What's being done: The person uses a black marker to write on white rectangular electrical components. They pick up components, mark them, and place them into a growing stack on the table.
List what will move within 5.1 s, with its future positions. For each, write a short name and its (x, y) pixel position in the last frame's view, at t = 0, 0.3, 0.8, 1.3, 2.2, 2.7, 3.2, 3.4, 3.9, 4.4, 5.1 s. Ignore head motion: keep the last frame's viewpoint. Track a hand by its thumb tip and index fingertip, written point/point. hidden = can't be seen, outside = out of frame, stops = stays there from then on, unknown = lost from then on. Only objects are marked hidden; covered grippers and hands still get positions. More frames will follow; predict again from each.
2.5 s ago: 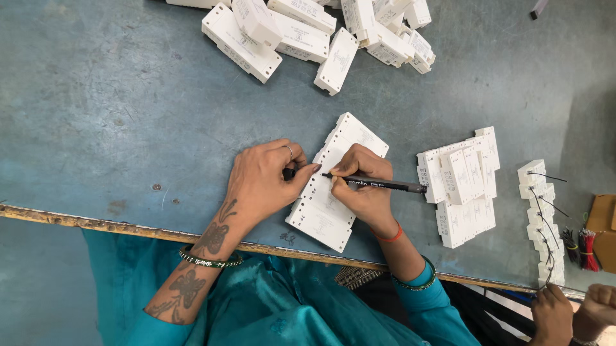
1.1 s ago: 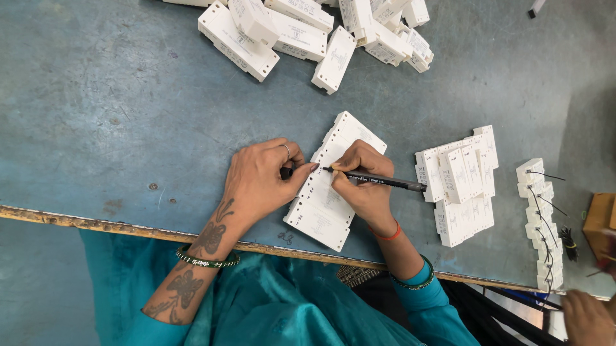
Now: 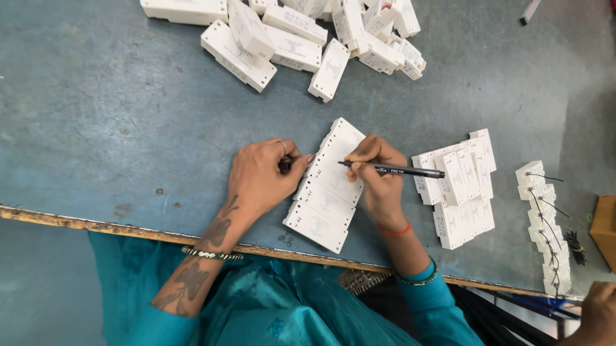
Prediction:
black marker pen: (393, 169) (382, 162) (379, 167) (380, 166) (381, 165) (380, 166) (381, 164) (380, 163) (383, 163) (395, 146) (386, 151)
black marker cap: (285, 165) (295, 158) (296, 156) (296, 156) (295, 157) (295, 156) (296, 157) (296, 156) (295, 156) (306, 158) (306, 160)
left hand: (309, 159)/(295, 163) (322, 154)/(303, 158) (323, 153)/(304, 157) (322, 154)/(302, 158) (322, 155)/(303, 159) (320, 154)/(302, 159) (321, 154)/(303, 157) (321, 154)/(304, 158) (322, 154)/(303, 158) (325, 146)/(333, 124) (325, 148)/(336, 134)
right hand: (357, 163)/(359, 166) (343, 159)/(347, 162) (341, 162)/(348, 165) (343, 161)/(347, 164) (345, 159)/(348, 161) (344, 159)/(349, 163) (346, 156)/(348, 158) (346, 155)/(348, 158) (349, 158)/(353, 162) (363, 139)/(363, 138) (355, 145)/(356, 145)

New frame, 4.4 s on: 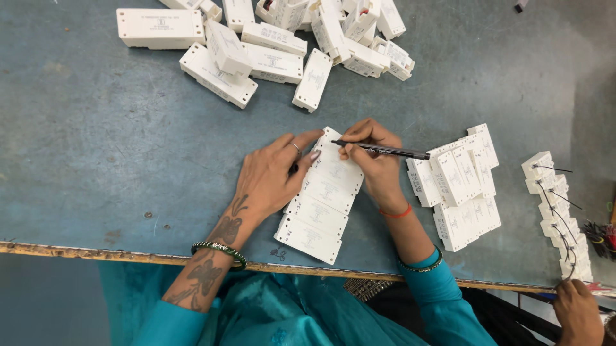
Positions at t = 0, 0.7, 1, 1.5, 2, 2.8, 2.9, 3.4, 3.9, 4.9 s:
black marker pen: (382, 149) (375, 154) (376, 154) (376, 152) (376, 152) (380, 151) (387, 148) (363, 176) (410, 201) (501, 293)
black marker cap: (293, 169) (294, 170) (294, 169) (293, 170) (292, 169) (292, 168) (285, 168) hidden hidden (375, 294)
row of white components: (321, 196) (321, 196) (321, 196) (321, 196) (321, 196) (321, 196) (321, 196) (325, 198) (346, 212) (452, 248)
left hand: (310, 155)/(317, 132) (311, 157)/(322, 142) (311, 156)/(320, 140) (311, 156)/(320, 141) (310, 155)/(320, 141) (309, 154)/(319, 139) (309, 152)/(318, 131) (283, 279)/(269, 249) (318, 284)/(289, 228) (406, 302)/(375, 246)
right hand: (349, 144)/(349, 144) (344, 151)/(344, 150) (345, 149)/(344, 150) (345, 148)/(345, 149) (345, 147)/(344, 147) (349, 146)/(348, 145) (357, 140)/(357, 144) (357, 159)/(352, 130) (411, 172)/(402, 167) (514, 255)/(516, 249)

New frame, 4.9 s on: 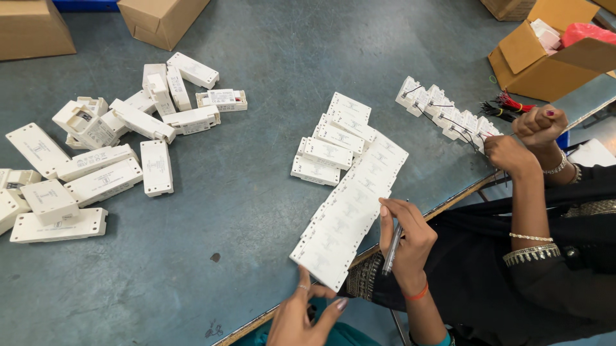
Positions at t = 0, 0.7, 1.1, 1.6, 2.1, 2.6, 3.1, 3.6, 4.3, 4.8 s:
black marker pen: (393, 246) (378, 212) (373, 200) (370, 204) (300, 260) (197, 239) (212, 214) (212, 211) stops
black marker cap: (311, 311) (321, 290) (326, 276) (331, 279) (101, 286) hidden hidden hidden hidden (31, 281)
row of white components: (340, 231) (342, 215) (351, 203) (348, 210) (346, 238) stops
white rectangular component: (49, 200) (49, 200) (49, 200) (49, 200) (49, 200) (33, 189) (93, 224) (147, 298) (171, 306) (171, 306)
white rectangular component: (59, 227) (59, 227) (59, 227) (59, 227) (59, 227) (59, 227) (59, 227) (59, 227) (72, 226) (79, 276)
left hand: (337, 301)/(296, 263) (348, 284)/(304, 243) (355, 273)/(317, 233) (357, 282)/(329, 237) (117, 258)/(96, 237) (43, 236)/(35, 186) (93, 264)/(75, 246) (133, 343)/(113, 287) (75, 240)/(78, 207) (87, 266)/(46, 226)
right hand: (384, 205)/(383, 199) (375, 187)/(373, 179) (378, 182)/(376, 165) (379, 193)/(374, 169) (251, 239)/(241, 236) (142, 233)/(135, 235) (165, 205)/(156, 206) stops

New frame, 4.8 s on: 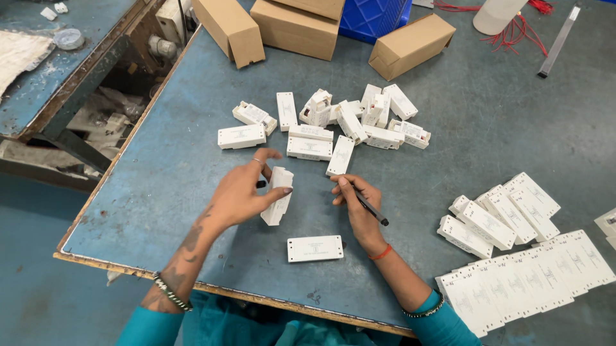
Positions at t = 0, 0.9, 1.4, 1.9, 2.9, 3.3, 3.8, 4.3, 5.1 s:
black marker pen: (366, 203) (371, 200) (370, 201) (372, 200) (399, 191) stops
black marker cap: (261, 184) (252, 140) (239, 153) (280, 167) hidden hidden hidden hidden hidden
white rectangular component: (277, 196) (321, 233) stops
white rectangular component: (242, 136) (251, 133) (275, 159) (301, 186) (322, 214) stops
white rectangular component: (340, 157) (340, 157) (340, 157) (340, 157) (330, 158) (270, 170) (304, 171) (322, 189) (322, 198)
left hand: (287, 192)/(281, 158) (249, 147)/(256, 121) (268, 171)/(279, 142) (301, 168)/(285, 171) (310, 149)/(313, 164) (274, 162)/(252, 165) (345, 170)/(329, 175) (321, 191)/(320, 181) (310, 161)/(305, 141)
right hand: (342, 180)/(333, 179) (349, 174)/(338, 174) (349, 175)/(338, 175) (352, 173)/(341, 173) (385, 160)/(375, 157) stops

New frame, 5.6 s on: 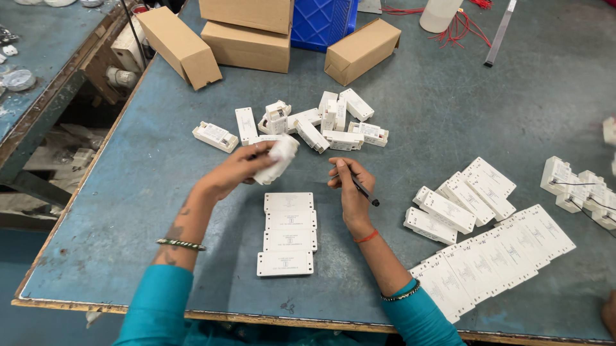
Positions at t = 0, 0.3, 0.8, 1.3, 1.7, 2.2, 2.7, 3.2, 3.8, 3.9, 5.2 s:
black marker pen: (360, 186) (359, 186) (351, 186) (315, 210) (317, 211) (315, 211) (314, 222) (324, 275) (315, 272) (314, 273) (317, 268)
black marker cap: hidden (244, 156) (277, 185) (269, 203) (261, 219) (251, 242) (267, 207) (240, 208) (260, 206) (258, 208) (239, 242)
white rectangular component: (285, 263) (285, 263) (285, 263) (285, 263) (285, 263) (299, 269) (300, 276) stops
white rectangular component: (290, 240) (290, 240) (290, 240) (290, 240) (290, 240) (294, 248) (299, 254) stops
white rectangular component: (291, 220) (291, 220) (291, 220) (291, 220) (291, 220) (293, 226) (298, 231) stops
white rectangular component: (289, 202) (289, 202) (289, 202) (289, 202) (289, 202) (289, 207) (296, 212) stops
white rectangular component: (275, 160) (265, 160) (293, 187) (282, 187) (282, 188) (282, 188) (290, 193) stops
left hand: (276, 160)/(277, 152) (267, 162)/(273, 148) (292, 184)/(294, 171) (266, 175)/(271, 163) (243, 192)/(252, 181) (255, 220)/(265, 208) (275, 190)/(274, 171) (241, 189)/(256, 185) (259, 189)/(265, 194) (260, 190)/(266, 193) (245, 223)/(250, 229)
right hand: (341, 161)/(331, 161) (340, 161)/(330, 161) (332, 164)/(324, 162) (297, 184)/(290, 176) (297, 183)/(291, 176) (297, 185)/(290, 178) (296, 193)/(289, 185) (290, 268)/(292, 277) (287, 281)/(291, 280) (287, 283)/(291, 282) (290, 279)/(296, 278)

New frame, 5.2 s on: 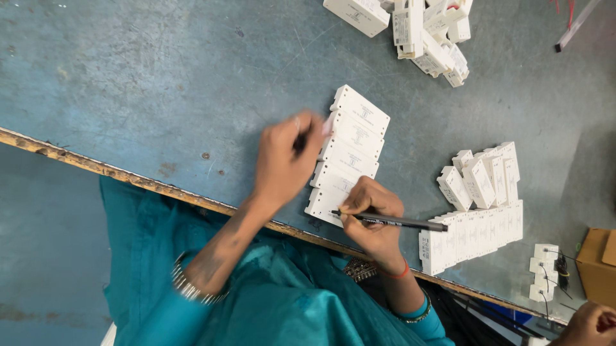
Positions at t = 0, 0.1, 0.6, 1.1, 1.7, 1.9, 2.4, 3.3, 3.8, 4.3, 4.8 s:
black marker pen: (393, 221) (391, 218) (385, 219) (386, 217) (387, 216) (391, 214) (386, 195) (384, 192) (384, 190) (385, 189) (397, 178)
black marker cap: (299, 143) (292, 193) (297, 213) (298, 212) (298, 212) (297, 204) (295, 194) (295, 193) (295, 192) (296, 192) (301, 157)
left hand: (323, 124)/(322, 134) (321, 179)/(314, 182) (321, 199)/(310, 199) (317, 199)/(308, 197) (319, 197)/(309, 197) (318, 188)/(307, 193) (318, 178)/(303, 187) (319, 178)/(304, 187) (318, 178)/(303, 187) (318, 177)/(305, 186) (328, 151)/(312, 156)
right hand: (345, 216)/(356, 218) (344, 214)/(354, 216) (340, 213)/(350, 214) (340, 210)/(352, 213) (341, 207)/(351, 211) (346, 209)/(355, 212) (340, 190)/(348, 192) (341, 185)/(347, 188) (342, 183)/(348, 185) (342, 179)/(346, 182) (356, 167)/(356, 168)

